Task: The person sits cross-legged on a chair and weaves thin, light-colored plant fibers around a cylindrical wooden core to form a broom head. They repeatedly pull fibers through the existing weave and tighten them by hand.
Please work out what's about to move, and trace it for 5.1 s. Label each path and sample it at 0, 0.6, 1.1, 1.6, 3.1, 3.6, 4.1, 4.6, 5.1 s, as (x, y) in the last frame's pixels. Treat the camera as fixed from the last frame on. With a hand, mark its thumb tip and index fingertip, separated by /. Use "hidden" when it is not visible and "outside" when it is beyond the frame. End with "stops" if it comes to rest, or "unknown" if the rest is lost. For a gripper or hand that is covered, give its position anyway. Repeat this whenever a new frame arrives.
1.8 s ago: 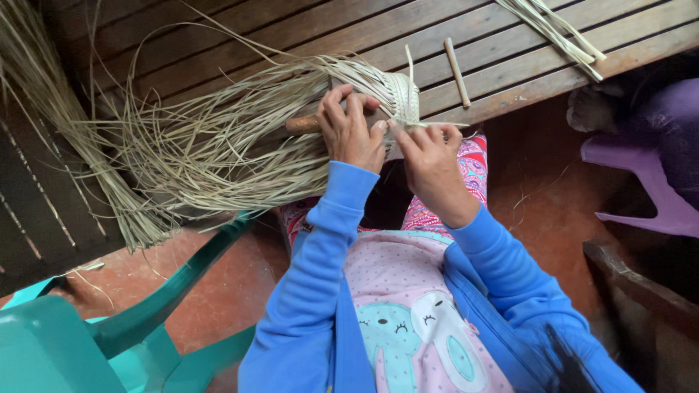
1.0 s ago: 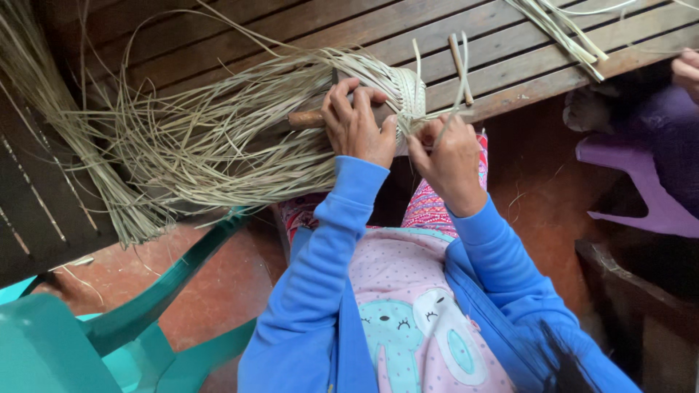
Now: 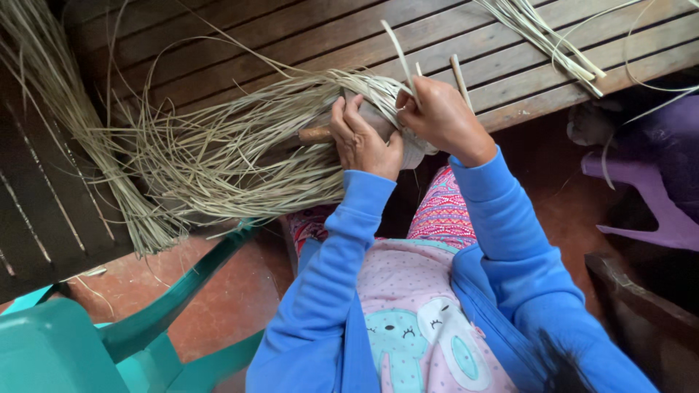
left hand: (394, 137)/(359, 99) (395, 137)/(355, 95) (391, 132)/(353, 95) (395, 135)/(354, 95) (398, 133)/(360, 93) (397, 131)/(360, 94) (401, 128)/(387, 117) (395, 133)/(384, 121) (396, 130)/(380, 120)
right hand: (401, 117)/(404, 109) (398, 117)/(402, 113) (386, 101)/(401, 106) (407, 133)/(417, 100) (408, 131)/(412, 119) (430, 93)/(407, 59) (419, 98)/(419, 93) (413, 136)/(421, 130) (614, 201)/(616, 200)

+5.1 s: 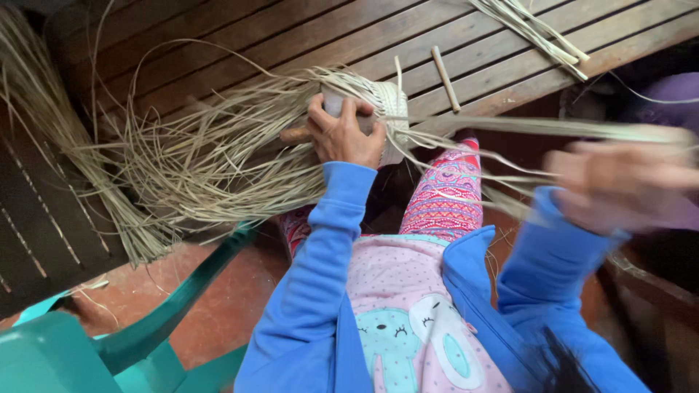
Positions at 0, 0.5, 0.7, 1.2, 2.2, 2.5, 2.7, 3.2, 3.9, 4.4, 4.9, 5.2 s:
left hand: (377, 125)/(360, 115) (383, 123)/(371, 79) (388, 122)/(385, 111) (309, 40)/(309, 32) (382, 105)/(373, 111) (393, 110)/(382, 109) (369, 116)/(366, 122) (191, 224)/(199, 223) (381, 129)/(362, 118) (382, 128)/(369, 128) (374, 132)/(345, 101) (377, 126)/(350, 99)
right hand: (601, 185)/(604, 183) (653, 133)/(669, 164) (438, 178)/(438, 176) (388, 112)/(390, 114) (386, 118)/(392, 111) (387, 119)/(397, 107) (386, 121)/(391, 116) (383, 122)/(382, 119) (381, 141)/(378, 142) (391, 133)/(391, 135) (385, 129)/(384, 124) (381, 131)/(379, 128)

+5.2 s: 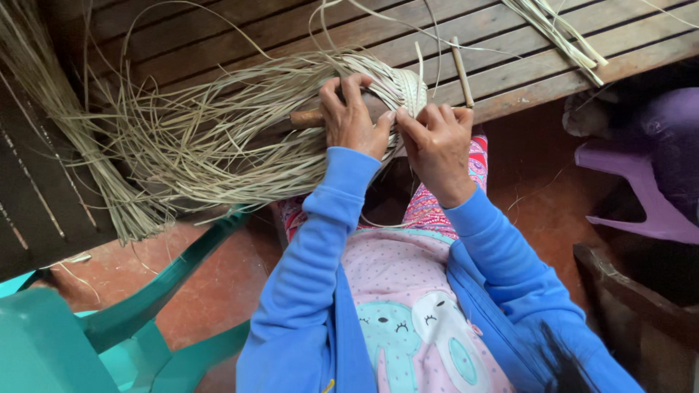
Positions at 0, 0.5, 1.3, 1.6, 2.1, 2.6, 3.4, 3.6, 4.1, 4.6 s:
left hand: (391, 116)/(367, 85) (387, 118)/(368, 85) (389, 115)/(336, 78) (390, 119)/(337, 66) (393, 118)/(391, 109) (394, 115)/(395, 108) (391, 115)/(389, 111) (391, 114)/(389, 110) (389, 116)/(384, 106) (393, 119)/(386, 112)
right hand: (399, 122)/(397, 118) (405, 115)/(412, 124) (426, 80)/(446, 27) (410, 89)/(411, 79) (414, 100)/(414, 90) (397, 113)/(400, 105) (404, 103)/(407, 96) (403, 109)/(402, 103) (408, 103)/(409, 99) (405, 128)/(403, 125)

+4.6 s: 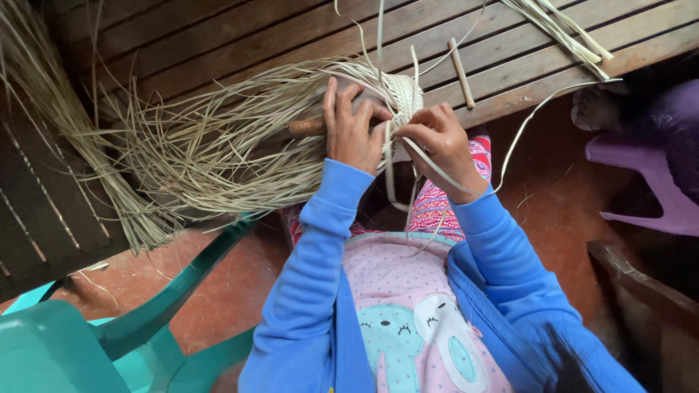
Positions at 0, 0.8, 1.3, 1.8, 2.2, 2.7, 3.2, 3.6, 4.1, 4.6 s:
left hand: (389, 125)/(381, 119) (392, 121)/(380, 113) (393, 121)/(383, 116) (393, 120)/(382, 117) (392, 121)/(386, 115) (393, 119)/(378, 106) (397, 116)/(383, 115) (394, 113)/(389, 103) (391, 111)/(388, 106) (395, 112)/(390, 92)
right hand: (400, 135)/(397, 133) (407, 132)/(407, 125) (404, 142)/(413, 143) (402, 120)/(397, 107) (402, 127)/(409, 124) (417, 126)/(422, 117) (409, 125)/(422, 121) (392, 97)/(401, 107) (409, 116)/(416, 118) (626, 238)/(592, 206)

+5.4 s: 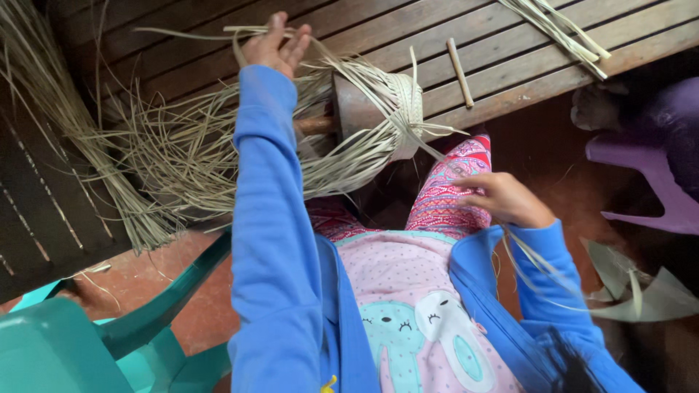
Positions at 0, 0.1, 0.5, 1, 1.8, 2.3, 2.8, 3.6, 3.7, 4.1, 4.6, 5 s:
left hand: (277, 17)/(284, 18) (250, 25)/(260, 22) (166, 46)/(172, 61) (339, 145)/(353, 137) (211, 217)/(204, 217) (373, 132)/(379, 122) (366, 151)/(357, 135) (210, 161)/(199, 151) (294, 130)/(299, 121) (326, 130)/(308, 131) (176, 233)/(171, 232) (376, 114)/(352, 101)
right hand: (460, 203)/(454, 186) (489, 206)/(486, 192) (545, 163)/(543, 162) (391, 136)/(397, 104) (460, 101)/(457, 83) (395, 107)/(399, 107) (395, 110)/(399, 102) (388, 111)/(387, 107) (389, 112)/(387, 109) (386, 112)/(384, 109) (390, 114)/(383, 110) (394, 115)/(384, 111)

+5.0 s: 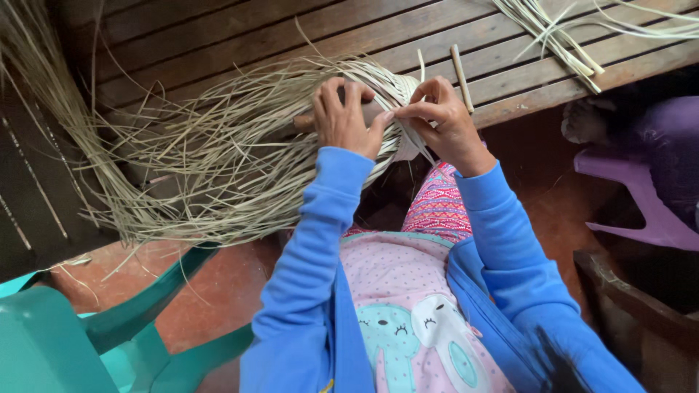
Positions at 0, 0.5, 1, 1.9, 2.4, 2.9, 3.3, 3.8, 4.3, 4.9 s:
left hand: (385, 115)/(363, 100) (388, 117)/(349, 77) (384, 118)/(338, 72) (383, 120)/(364, 86) (386, 121)/(375, 93) (388, 119)/(375, 97) (390, 118)/(375, 96) (390, 117)/(374, 95) (392, 117)/(366, 85) (397, 116)/(354, 63)
right hand: (404, 117)/(395, 112) (405, 105)/(408, 94) (375, 91)/(379, 89) (386, 95)/(389, 62) (402, 137)/(407, 112) (417, 120)/(425, 110) (405, 132)/(417, 133) (405, 134)/(409, 122) (395, 94)/(376, 78) (401, 91)/(394, 93)

